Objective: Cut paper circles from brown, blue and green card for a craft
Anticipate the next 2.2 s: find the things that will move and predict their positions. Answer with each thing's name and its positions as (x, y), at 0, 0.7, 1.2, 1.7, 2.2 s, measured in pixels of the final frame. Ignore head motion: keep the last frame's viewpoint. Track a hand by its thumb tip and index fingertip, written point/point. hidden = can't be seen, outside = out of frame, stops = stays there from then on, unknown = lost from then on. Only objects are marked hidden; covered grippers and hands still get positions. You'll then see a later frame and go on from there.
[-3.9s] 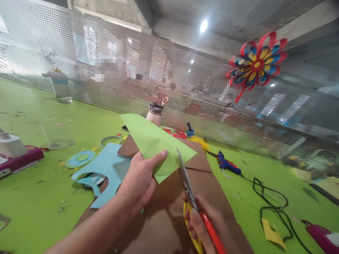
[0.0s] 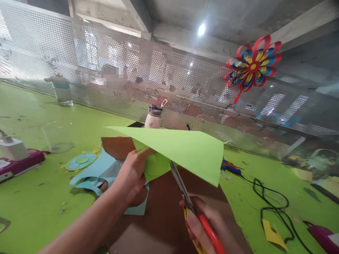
left hand: (161, 152)/(162, 143) (163, 153)/(166, 150) (163, 154)/(166, 149) (160, 148)/(161, 145) (158, 148)/(160, 142)
right hand: (187, 209)/(182, 211) (190, 205)/(180, 210) (190, 203)/(181, 207) (190, 206)/(179, 210) (194, 204)/(179, 209)

